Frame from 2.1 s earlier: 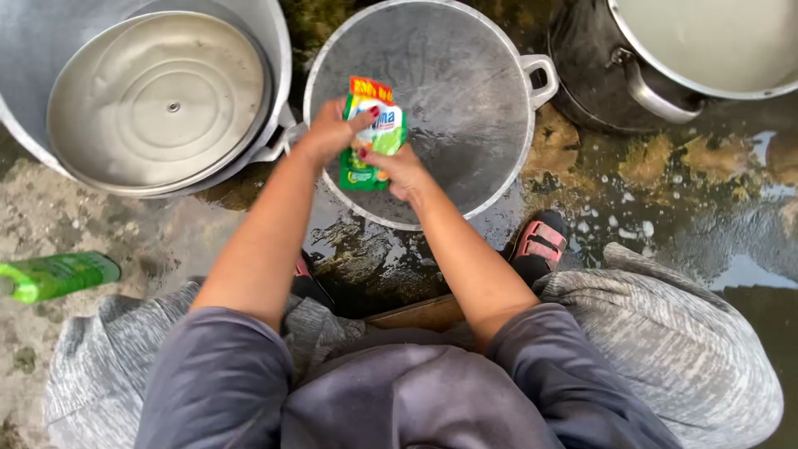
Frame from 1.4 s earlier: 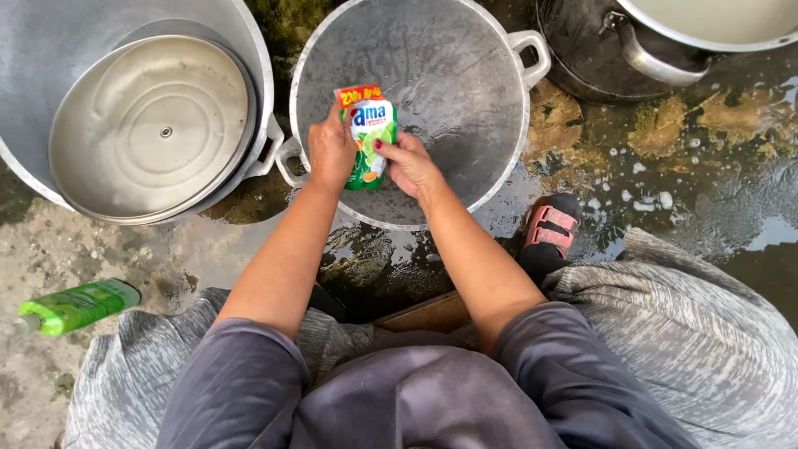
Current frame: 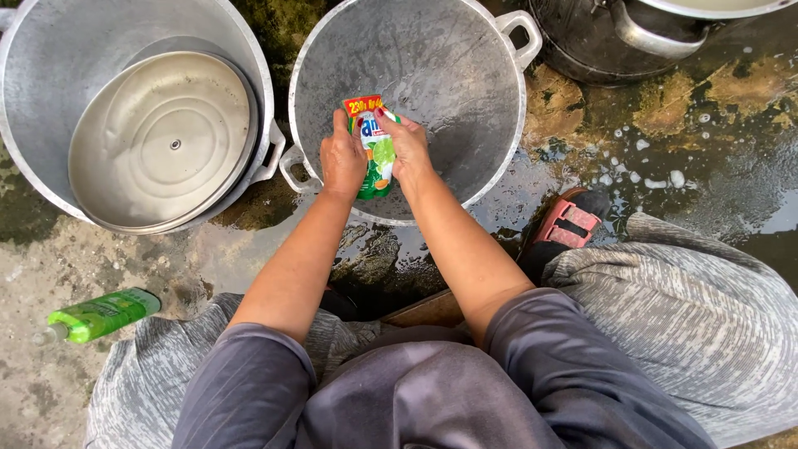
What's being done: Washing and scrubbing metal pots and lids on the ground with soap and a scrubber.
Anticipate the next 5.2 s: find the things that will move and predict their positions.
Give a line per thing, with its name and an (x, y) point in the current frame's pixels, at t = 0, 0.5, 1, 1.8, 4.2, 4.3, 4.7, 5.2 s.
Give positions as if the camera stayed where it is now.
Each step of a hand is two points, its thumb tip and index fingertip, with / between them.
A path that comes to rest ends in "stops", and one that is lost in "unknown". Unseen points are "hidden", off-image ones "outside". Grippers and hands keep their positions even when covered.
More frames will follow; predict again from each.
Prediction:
green dish soap pouch: (372, 146) (317, 134) (322, 144) (365, 148) (149, 282) stops
left hand: (358, 127)/(348, 119) (307, 117)/(292, 97) (307, 114)/(303, 99) (350, 121)/(343, 108) (397, 130)/(400, 123) (395, 132)/(398, 127) (435, 121)/(439, 123) (433, 111)/(431, 110)
right hand: (377, 110)/(374, 110) (401, 93)/(403, 99) (403, 106)/(387, 115) (370, 111)/(366, 106) unknown

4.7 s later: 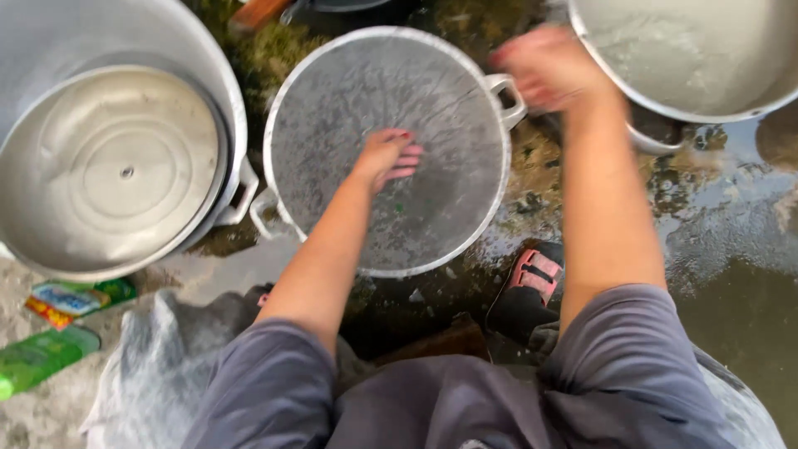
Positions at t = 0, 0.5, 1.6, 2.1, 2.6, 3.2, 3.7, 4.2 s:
two-handled aluminium wok: (387, 151) (387, 151) (387, 151) (389, 131) (397, 124) (367, 139) (366, 134) (360, 134)
steel wool scrubber: hidden hidden hidden hidden hidden (459, 148) (445, 157) (439, 161)
left hand: (410, 135)/(413, 136) (407, 124)/(406, 122) (304, 135)/(301, 132) (272, 177)/(255, 181) (263, 156)/(259, 160) (259, 153)/(257, 159) (262, 149)/(259, 150) (269, 133)/(237, 120)
right hand: (507, 62)/(506, 62) (404, 121)/(407, 127) (418, 159)/(421, 147) (515, 139)/(513, 133) (456, 184)/(472, 167) (454, 156)/(467, 139) (439, 168)/(437, 151) (438, 174)/(433, 156)

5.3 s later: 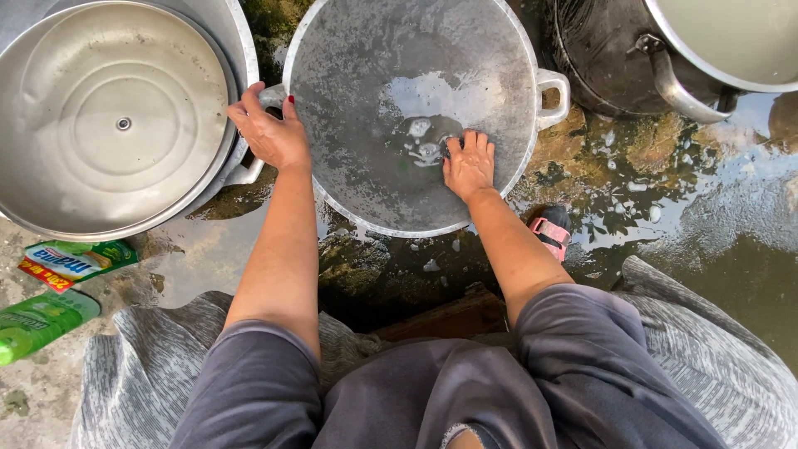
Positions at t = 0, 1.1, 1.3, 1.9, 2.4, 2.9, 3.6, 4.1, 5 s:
steel wool scrubber: (453, 146) (453, 148) (455, 147) (451, 143) (447, 139) (444, 137) (442, 148) (440, 155) (440, 158)
left hand: (289, 104)/(260, 89) (288, 107)/(259, 88) (287, 106)/(258, 87) (272, 102)/(250, 93) (273, 102)/(254, 89) (289, 110)/(264, 87) (286, 116)/(262, 88) (286, 123)/(264, 95) (284, 127)/(264, 100)
right hand: (447, 162)/(451, 145) (447, 164)/(450, 143) (447, 164)/(450, 145) (439, 157)/(448, 127) (438, 154)/(446, 127) (437, 155)/(439, 126) (437, 160)/(439, 136) (437, 171)/(436, 141) (436, 174)/(435, 140)

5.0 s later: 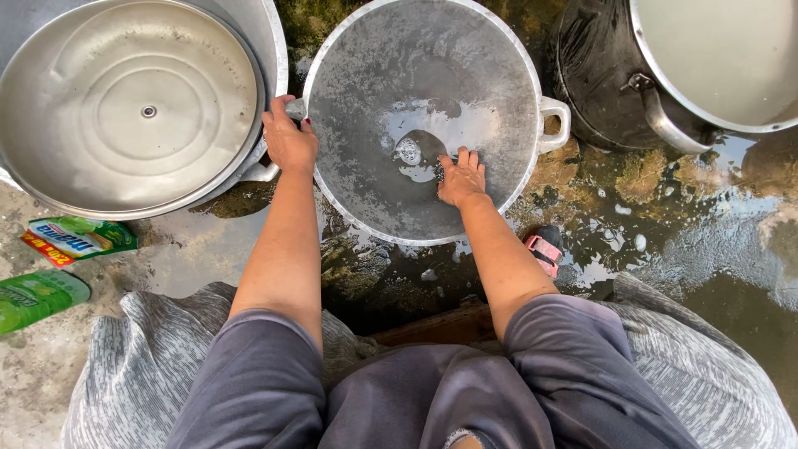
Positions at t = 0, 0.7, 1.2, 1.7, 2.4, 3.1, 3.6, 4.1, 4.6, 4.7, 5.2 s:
steel wool scrubber: (445, 172) (445, 172) (445, 173) (445, 173) (445, 172) (448, 126) hidden hidden hidden hidden hidden
left hand: (303, 128)/(288, 101) (303, 130)/(288, 104) (304, 131)/(289, 105) (303, 131)/(289, 104) (304, 131)/(290, 105) (308, 111)/(285, 82) (315, 106)/(305, 85) (321, 105)/(314, 83) (329, 106)/(321, 75) (326, 107)/(317, 79) (324, 102)/(316, 71)
right hand: (440, 187)/(442, 155) (440, 189)/(442, 156) (441, 190)/(441, 157) (441, 189)/(442, 157) (441, 188)/(441, 156) (442, 143)/(451, 120) (405, 158)/(410, 135) (361, 149)/(353, 119) (380, 122)/(372, 93) (429, 96)/(431, 70) (438, 133)/(442, 107)

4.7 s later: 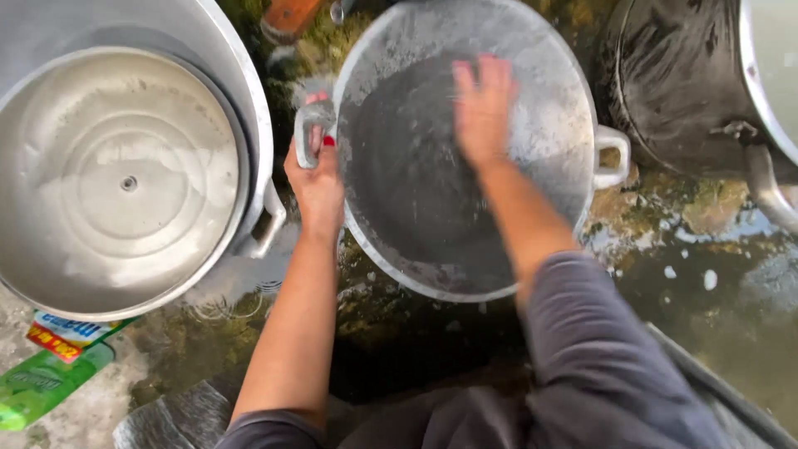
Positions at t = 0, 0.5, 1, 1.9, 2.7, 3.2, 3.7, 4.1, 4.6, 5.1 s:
two-handled aluminium wok: (464, 147) (458, 142) (467, 141) (446, 172) (460, 165) (461, 168) (454, 173) (439, 170) (447, 182) (444, 167)
left hand: (331, 144)/(316, 109) (329, 139)/(313, 102) (340, 136)/(325, 99) (316, 161)/(288, 129) (330, 151)/(321, 117) (333, 149)/(329, 117) (322, 155)/(313, 118) (325, 148)/(309, 108) (325, 143)/(312, 104) (323, 143)/(316, 97)
right hand: (458, 98)/(460, 65) (471, 144)/(475, 111) (402, 189)/(394, 155) (478, 226)/(467, 217) (352, 191)/(346, 150) (409, 78)/(410, 42) (499, 92)/(514, 50) (399, 151)/(385, 114) (438, 150)/(436, 116) (423, 65)/(430, 23)

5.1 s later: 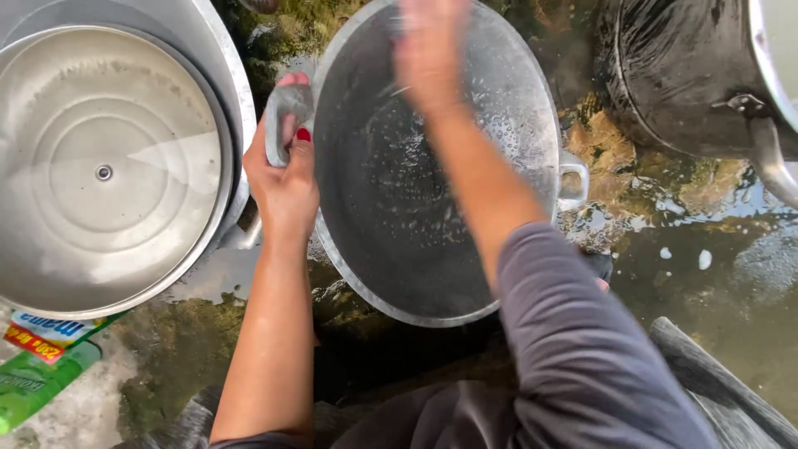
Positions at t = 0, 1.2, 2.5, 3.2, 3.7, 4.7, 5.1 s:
two-handled aluminium wok: (434, 158) (454, 177) (469, 179) (477, 182) (483, 186) (460, 189) (450, 184)
left hand: (302, 137)/(291, 87) (308, 139)/(321, 96) (308, 138)/(331, 98) (311, 140)/(351, 106) (320, 152)/(353, 123) (327, 153)/(326, 148) (296, 179)/(306, 166)
right hand: (410, 45)/outside (343, 121)/(338, 77) (346, 189)/(344, 151) (352, 186)/(358, 191) (357, 89)/(368, 70) (406, 26)/(409, 21) (559, 37)/(554, 47)

